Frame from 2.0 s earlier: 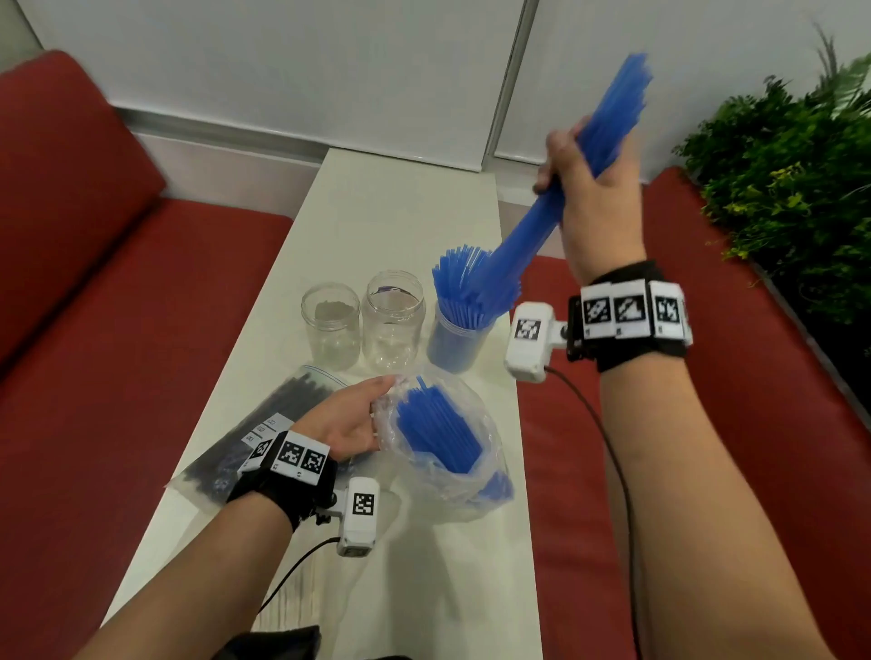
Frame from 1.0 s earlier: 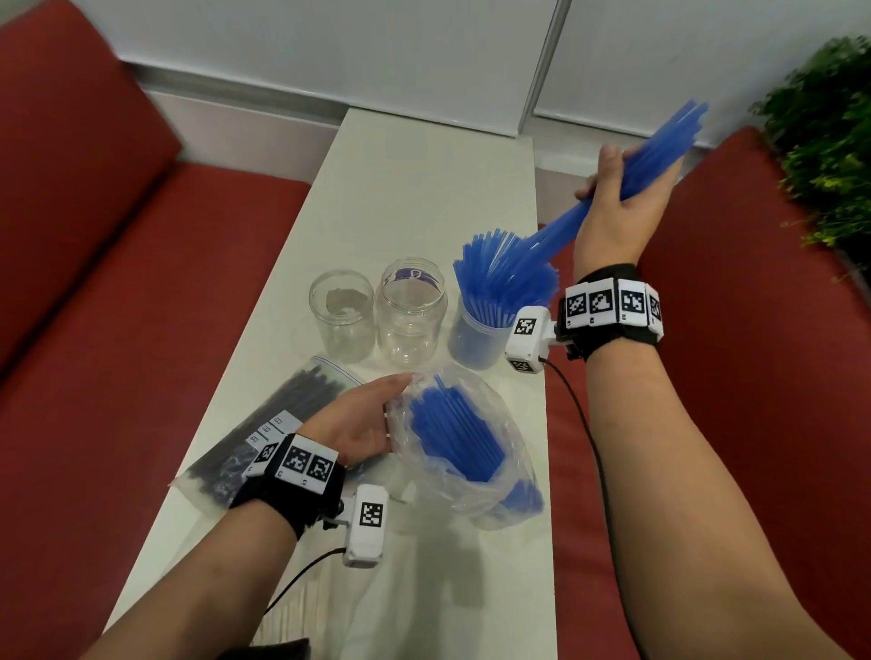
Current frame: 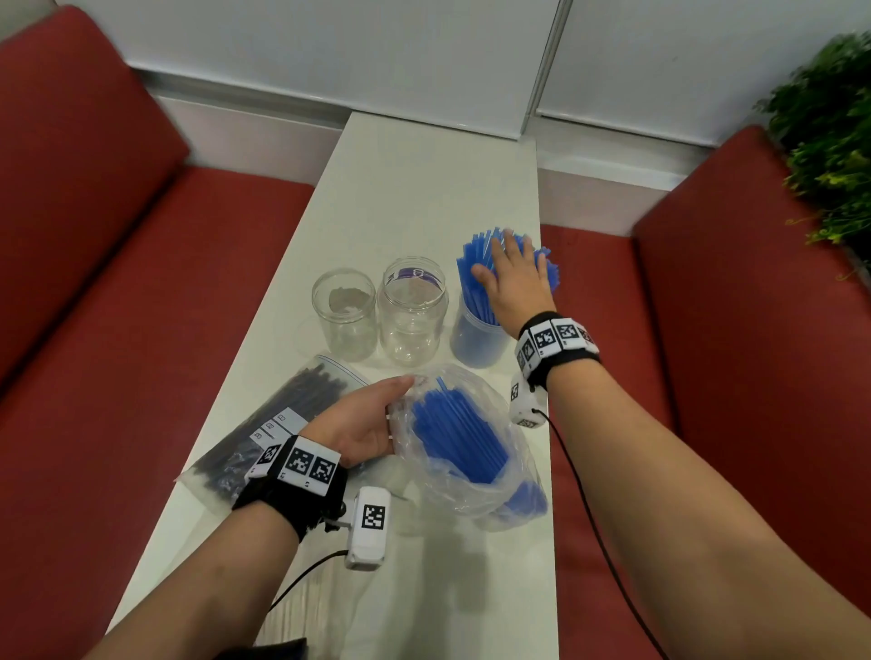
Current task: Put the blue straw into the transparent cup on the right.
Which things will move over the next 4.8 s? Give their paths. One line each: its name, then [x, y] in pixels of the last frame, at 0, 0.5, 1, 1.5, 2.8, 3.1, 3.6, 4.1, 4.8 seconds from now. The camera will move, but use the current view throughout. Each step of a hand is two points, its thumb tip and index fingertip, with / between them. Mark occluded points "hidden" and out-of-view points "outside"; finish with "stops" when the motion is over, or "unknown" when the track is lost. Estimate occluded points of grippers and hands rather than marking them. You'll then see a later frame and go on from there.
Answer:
clear plastic bag: [467, 450] [466, 451] [449, 451] [459, 457] [434, 443] [435, 444] [451, 452] [453, 437] [455, 433]
bunch of blue straws: hidden hidden hidden [460, 447] [469, 415] [486, 419] [568, 266] [577, 152] [547, 182]
left hand: [415, 382]/[433, 388] [414, 381]/[434, 387] [420, 383]/[439, 389] [419, 406]/[438, 412] [395, 385]/[416, 391] [396, 386]/[416, 391] [400, 384]/[419, 388] [400, 372]/[422, 380] [398, 372]/[418, 378]
right hand: [480, 264]/[495, 240] [482, 268]/[495, 249] [449, 413]/[447, 381] [447, 481]/[458, 432] [452, 412]/[447, 401] [457, 413]/[451, 415] [570, 182]/[565, 211] [567, 101]/[581, 96] [518, 157]/[526, 151]

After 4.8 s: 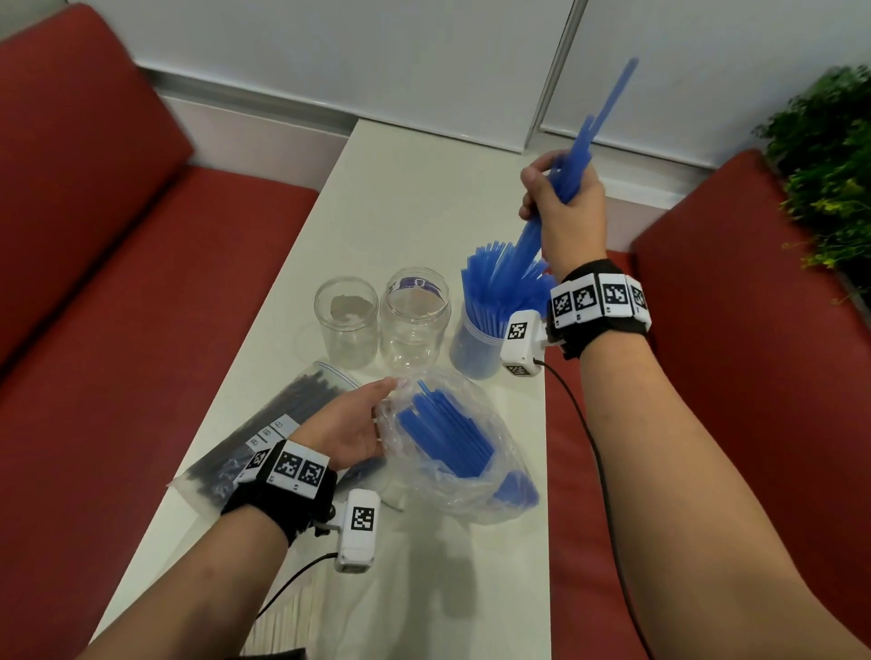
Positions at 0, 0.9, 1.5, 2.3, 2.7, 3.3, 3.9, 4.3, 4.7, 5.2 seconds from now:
clear plastic bag: [455, 446] [457, 450] [458, 449] [432, 449] [461, 462] [442, 456] [431, 456] [430, 462] [434, 462] [450, 475]
bunch of blue straws: hidden hidden hidden hidden [460, 452] [458, 444] [502, 416] [471, 447] [464, 449] [606, 212]
left hand: [399, 382]/[419, 389] [405, 388]/[424, 395] [406, 385]/[425, 394] [409, 392]/[425, 401] [412, 406]/[431, 413] [393, 398]/[416, 402] stops
right hand: [528, 175]/[536, 171] [495, 265]/[491, 253] [456, 279]/[479, 244] [425, 440]/[436, 392] [443, 487]/[458, 428] [456, 449]/[449, 441] [463, 413]/[475, 421] [437, 438]/[446, 465] [429, 449]/[440, 480] [574, 164]/[573, 201]

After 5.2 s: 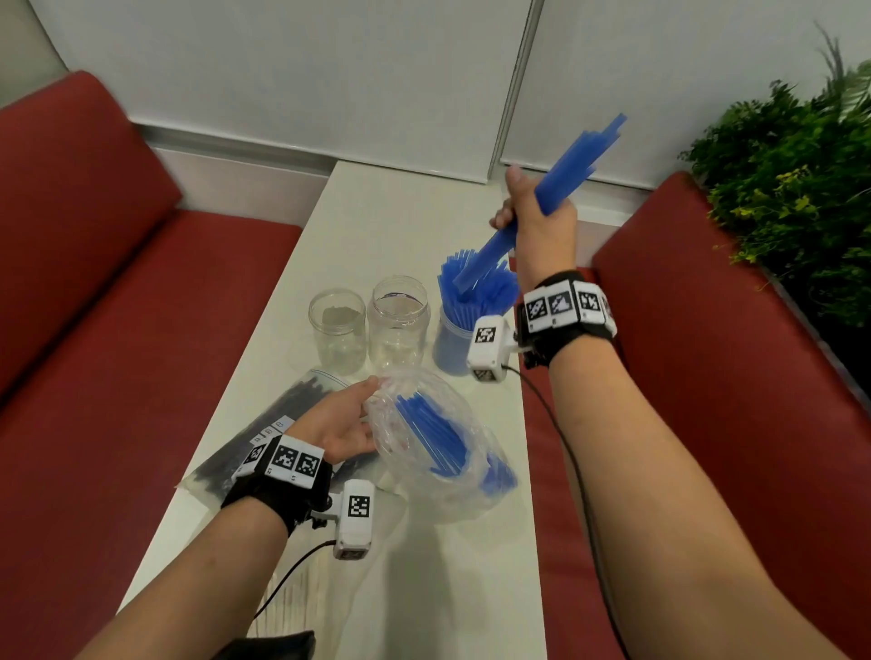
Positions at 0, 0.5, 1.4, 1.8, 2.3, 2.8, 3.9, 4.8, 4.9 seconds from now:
clear plastic bag: [437, 444] [433, 427] [436, 429] [437, 430] [424, 423] [424, 432] [429, 439] [416, 433] [415, 433]
bunch of blue straws: [538, 204] [510, 231] hidden hidden hidden hidden hidden hidden hidden
bunch of blue straws: hidden hidden hidden hidden hidden hidden [442, 434] [461, 420] [455, 423]
left hand: [380, 381]/[399, 385] [379, 371]/[397, 375] [378, 373]/[399, 377] [381, 374]/[401, 378] [380, 378]/[401, 382] [378, 382]/[400, 386] [396, 385]/[409, 402] [391, 374]/[406, 385] [390, 374]/[404, 385]
right hand: [510, 171]/[513, 199] [486, 208]/[488, 233] [459, 243]/[481, 216] [466, 261]/[493, 237] [447, 466]/[423, 463] [443, 436]/[434, 439] [441, 444]/[439, 416] [432, 414]/[438, 426] [427, 416]/[430, 432]

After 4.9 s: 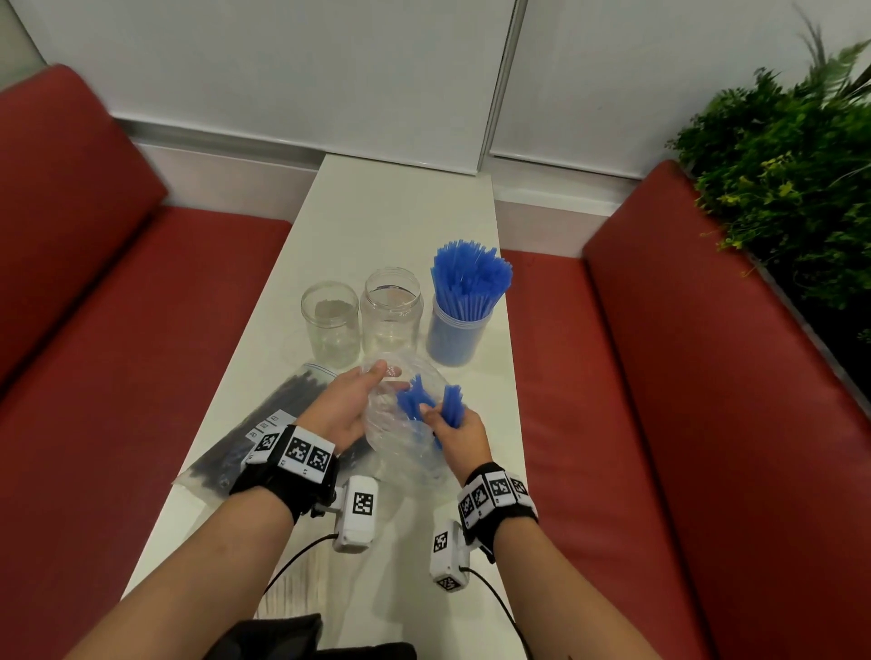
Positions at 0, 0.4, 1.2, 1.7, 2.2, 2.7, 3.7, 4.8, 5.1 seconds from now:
clear plastic bag: [411, 422] [414, 417] [418, 415] [423, 412] [424, 419] [436, 412] [435, 404] stops
bunch of blue straws: [450, 411] [463, 380] [430, 378] [412, 392] [491, 331] [537, 142] [502, 229] [479, 241] hidden
right hand: [422, 405]/[426, 421] [435, 369]/[440, 393] [402, 395]/[410, 397] [395, 402]/[387, 395] [457, 293]/[459, 312] [522, 96]/[530, 129] [480, 196]/[488, 221] [471, 210]/[467, 193] [449, 253]/[462, 231]

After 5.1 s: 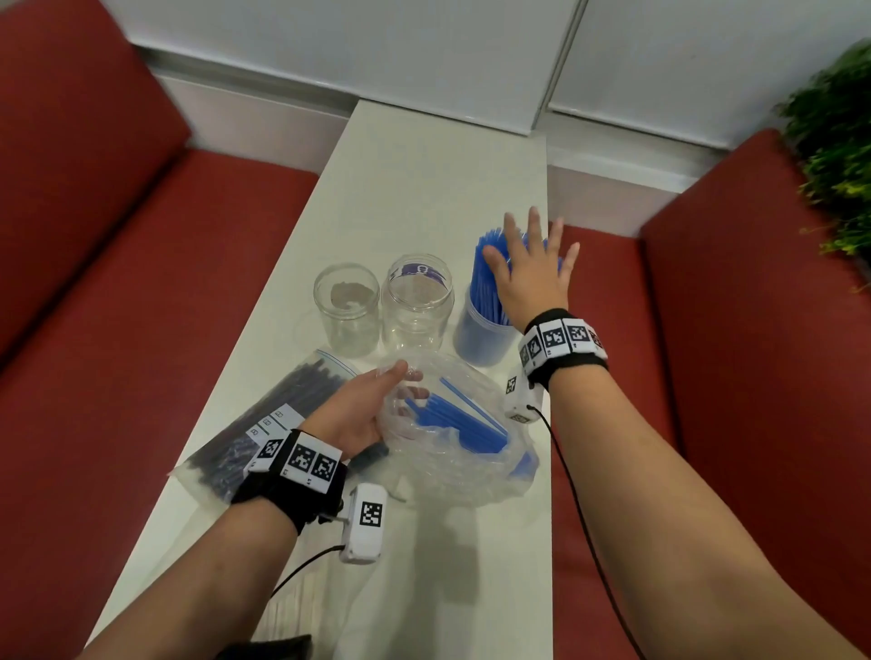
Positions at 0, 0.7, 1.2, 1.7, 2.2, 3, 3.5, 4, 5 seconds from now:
clear plastic bag: [457, 429] [454, 436] [440, 448] [439, 455] [429, 453] [416, 452] [416, 451] [424, 448] [446, 458]
bunch of blue straws: hidden hidden hidden [451, 443] [442, 443] [464, 411] [470, 383] [492, 375] [597, 250]
left hand: [405, 364]/[423, 380] [404, 369]/[422, 385] [403, 386]/[417, 393] [410, 396]/[425, 400] [418, 398]/[430, 416] [393, 377]/[410, 396] [391, 371]/[410, 391] [396, 378]/[413, 398] [407, 385]/[418, 406]
right hand: [492, 248]/[510, 218] [506, 264]/[545, 231] [448, 455]/[434, 420] [456, 475]/[470, 412] [440, 462]/[443, 412] [450, 410]/[454, 405] [450, 374]/[447, 381] [460, 362]/[470, 377] [555, 235]/[560, 248]

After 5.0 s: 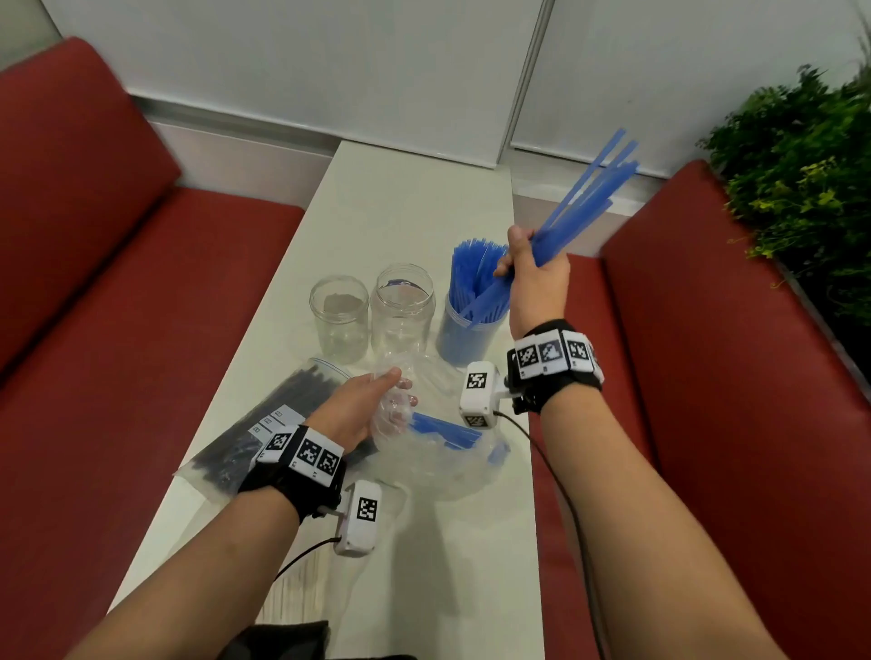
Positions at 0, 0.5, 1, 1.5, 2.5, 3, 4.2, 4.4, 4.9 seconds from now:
clear plastic bag: [435, 433] [434, 415] [437, 411] [437, 413] [427, 408] [434, 413] [414, 441] [421, 434] [436, 433]
bunch of blue straws: [547, 242] [525, 227] [499, 259] hidden hidden hidden hidden hidden hidden
bunch of blue straws: [452, 434] [449, 423] [449, 418] [448, 419] [449, 416] [457, 423] [441, 401] [467, 339] [521, 242]
left hand: [398, 370]/[409, 389] [392, 361]/[404, 380] [393, 358]/[405, 376] [394, 359]/[406, 378] [399, 358]/[411, 372] [403, 361]/[417, 373] [389, 371]/[397, 385] [392, 377]/[400, 392] [387, 371]/[394, 386]
right hand: [514, 233]/[519, 242] [499, 223]/[500, 227] [492, 236]/[501, 229] [504, 245]/[517, 212] [450, 341]/[434, 335] [436, 441]/[431, 404] [420, 408]/[418, 410] [445, 315]/[446, 321] [511, 195]/[512, 221]

